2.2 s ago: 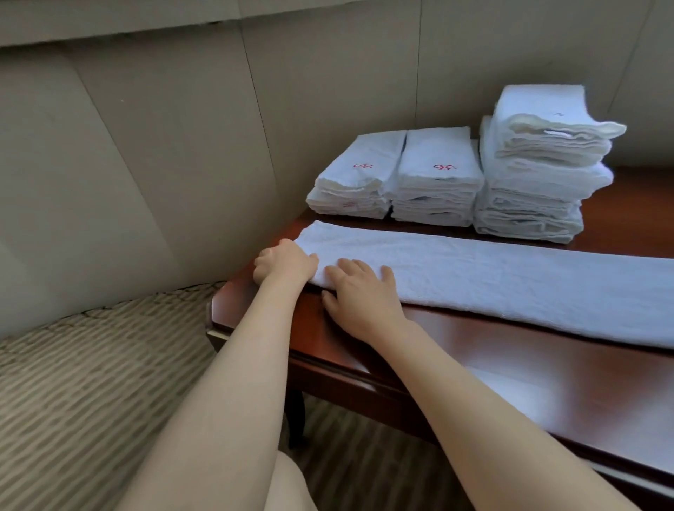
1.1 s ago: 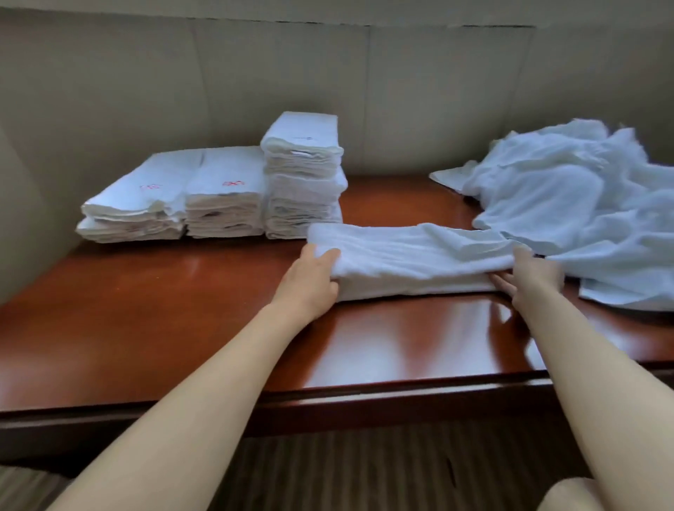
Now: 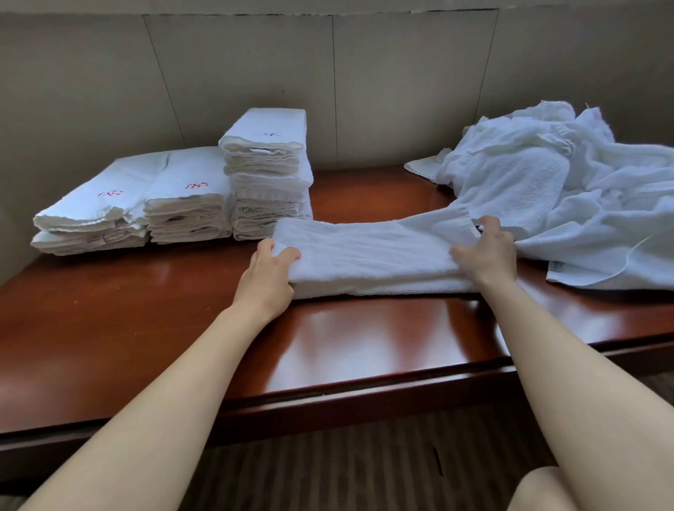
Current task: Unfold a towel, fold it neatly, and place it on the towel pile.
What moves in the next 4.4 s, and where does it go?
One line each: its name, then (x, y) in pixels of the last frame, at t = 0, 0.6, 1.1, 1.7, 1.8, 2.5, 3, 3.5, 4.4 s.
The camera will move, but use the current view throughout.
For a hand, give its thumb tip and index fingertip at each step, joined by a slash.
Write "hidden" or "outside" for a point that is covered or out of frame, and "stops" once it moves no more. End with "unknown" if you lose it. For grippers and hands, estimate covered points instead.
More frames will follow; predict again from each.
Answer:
white towel with red flower logo: (377, 256) (383, 256) (404, 253) (284, 166) (286, 180) (181, 158) (90, 111) (106, 179) (138, 192)
left hand: (274, 279)/(295, 248) (271, 273)/(293, 248) (285, 214)/(295, 187) (260, 235)/(276, 211) (254, 284)/(273, 263) (135, 165)/(163, 178) (53, 117)/(62, 140) (89, 186)/(88, 193) (103, 154)/(99, 136)
right hand: (463, 245)/(482, 223) (498, 260)/(498, 247) (326, 270)/(326, 214) (309, 128)/(305, 115) (302, 128)/(300, 107) (194, 27)/(188, 7) (89, 42)/(119, 47) (121, 177)/(127, 177) (153, 146)/(156, 135)

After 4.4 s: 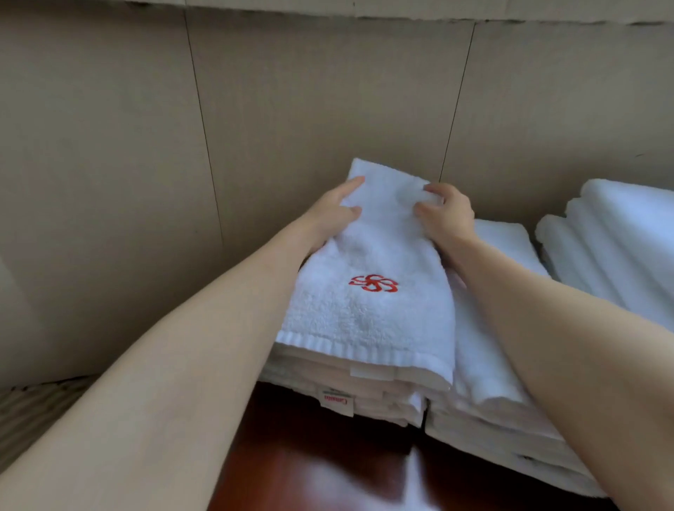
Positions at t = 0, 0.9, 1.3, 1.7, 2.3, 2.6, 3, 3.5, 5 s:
white towel with red flower logo: (374, 269) (397, 268) stops
left hand: (358, 211)/(359, 183) outside unknown
right hand: (421, 212)/(426, 194) outside unknown

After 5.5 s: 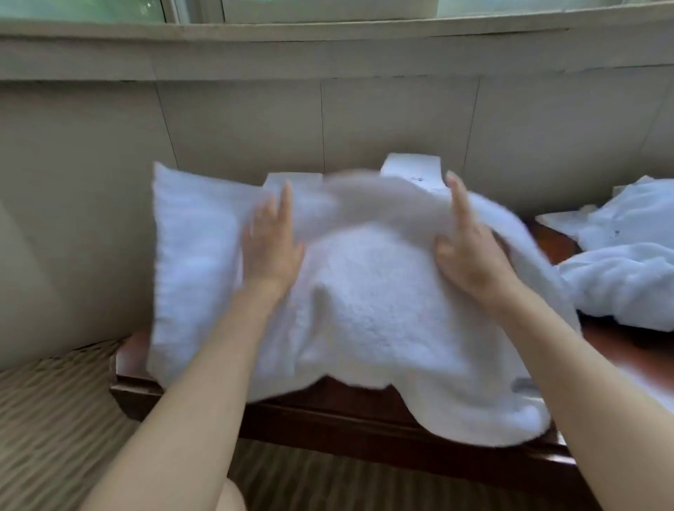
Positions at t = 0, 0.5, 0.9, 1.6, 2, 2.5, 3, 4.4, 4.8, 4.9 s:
white towel with red flower logo: (363, 295) (357, 335) (334, 337) (348, 332) (394, 340) (431, 381) (416, 374) (415, 349) (391, 340) (386, 341)
left hand: (292, 235)/(276, 178) (292, 323)/(274, 304) (402, 305)/(403, 288) (492, 297)/(484, 317) (571, 346)/(538, 310) (516, 339)/(516, 317) (430, 320)/(420, 296) (192, 307)/(180, 292) (202, 324)/(214, 324) (188, 352)/(220, 329)
right hand: (448, 231)/(456, 168) (335, 340)/(327, 324) (448, 301)/(441, 279) (516, 336)/(524, 344) (624, 398)/(622, 427) (641, 313)/(645, 288) (486, 315)/(500, 302) (317, 323)/(311, 318) (274, 328)/(274, 317) (277, 322)/(272, 315)

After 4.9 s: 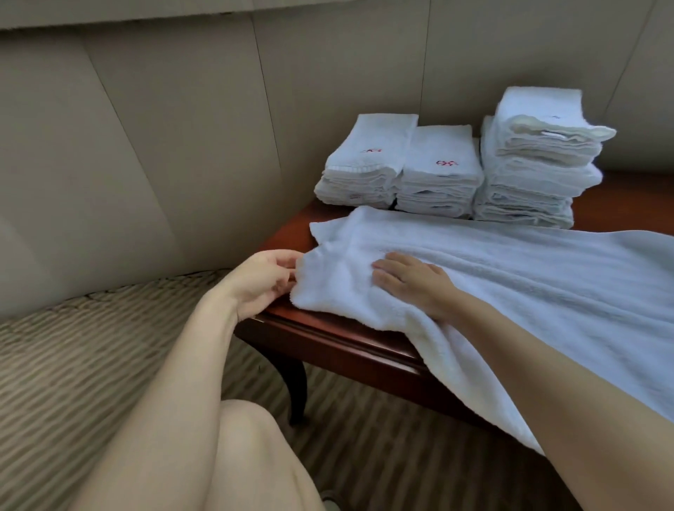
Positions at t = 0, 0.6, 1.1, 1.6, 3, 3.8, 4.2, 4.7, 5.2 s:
white towel with red flower logo: (500, 306) (484, 300) (445, 321) (438, 320) (481, 335) (522, 346) (521, 344) (517, 331) (515, 323)
left hand: (290, 288)/(320, 270) (262, 221)/(272, 230) (233, 267)/(220, 260) (328, 242)/(321, 255) (495, 259)/(497, 244) (573, 260)/(572, 254) (492, 232)/(498, 225) (498, 200)/(503, 202) (509, 189)/(509, 187)
right hand: (374, 270)/(367, 263) (378, 261)/(376, 253) (361, 266)/(365, 261) (383, 245)/(401, 271) (609, 247)/(612, 229) outside outside outside outside

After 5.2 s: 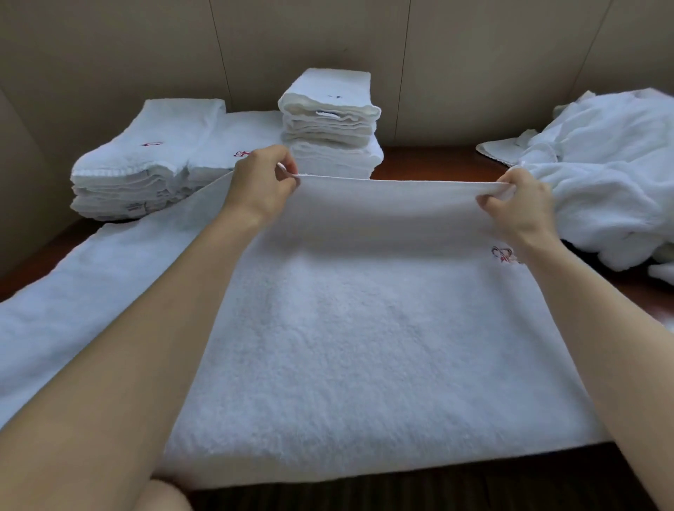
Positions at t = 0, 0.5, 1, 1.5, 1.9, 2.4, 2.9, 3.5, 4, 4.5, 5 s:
white towel with red flower logo: (332, 321) (314, 341) (301, 343) (301, 335) (283, 323) (269, 335) (276, 336) (259, 338) (295, 335) (314, 334) (303, 332)
left hand: (293, 177)/(293, 175) (307, 285)/(307, 286) (224, 252)/(235, 241) (136, 266)/(102, 261) (88, 224)/(83, 215) outside outside (4, 280)/outside (399, 318)/(387, 277) (393, 270)/(387, 252) (247, 284)/(226, 262)
right hand: (486, 190)/(499, 179) (552, 285)/(559, 282) (449, 279)/(436, 263) (209, 263)/(230, 261) (229, 239)/(226, 227) (126, 314)/(142, 321) (132, 320)/(155, 317) (165, 286)/(172, 275) (452, 272)/(463, 268) (481, 265)/(479, 237) (279, 301)/(272, 275)

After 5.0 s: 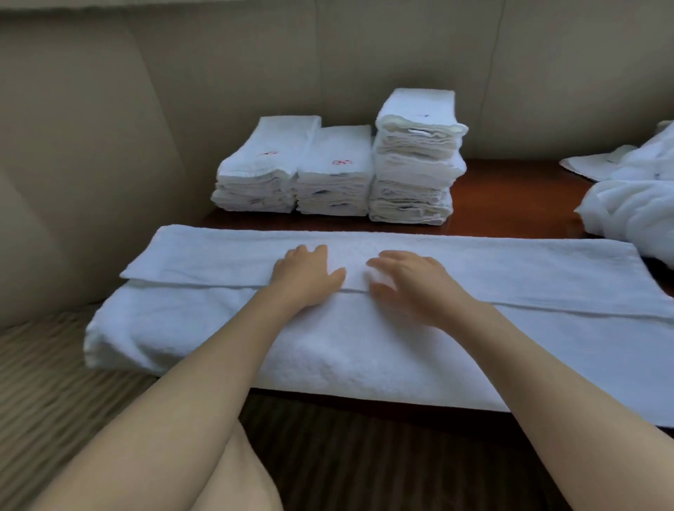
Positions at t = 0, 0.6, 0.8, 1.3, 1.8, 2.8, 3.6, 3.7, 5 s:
white towel with red flower logo: (384, 311) (356, 310) (356, 310) (343, 309) (367, 293) (360, 271) (395, 265) (398, 258) (368, 263)
left hand: (344, 266)/(325, 248) (293, 274)/(291, 277) (275, 286)/(278, 286) (261, 338)/(256, 329) (173, 259)/(194, 233) (246, 231)/(260, 213) (406, 232)/(392, 244) (406, 227)/(393, 240) (229, 234)/(226, 238)
right hand: (370, 281)/(363, 261) (309, 277)/(319, 290) (297, 300)/(295, 300) (260, 350)/(260, 339) (276, 336)/(279, 280) (344, 250)/(347, 239) (647, 233)/(627, 226) (651, 225)/(627, 216) (321, 236)/(314, 223)

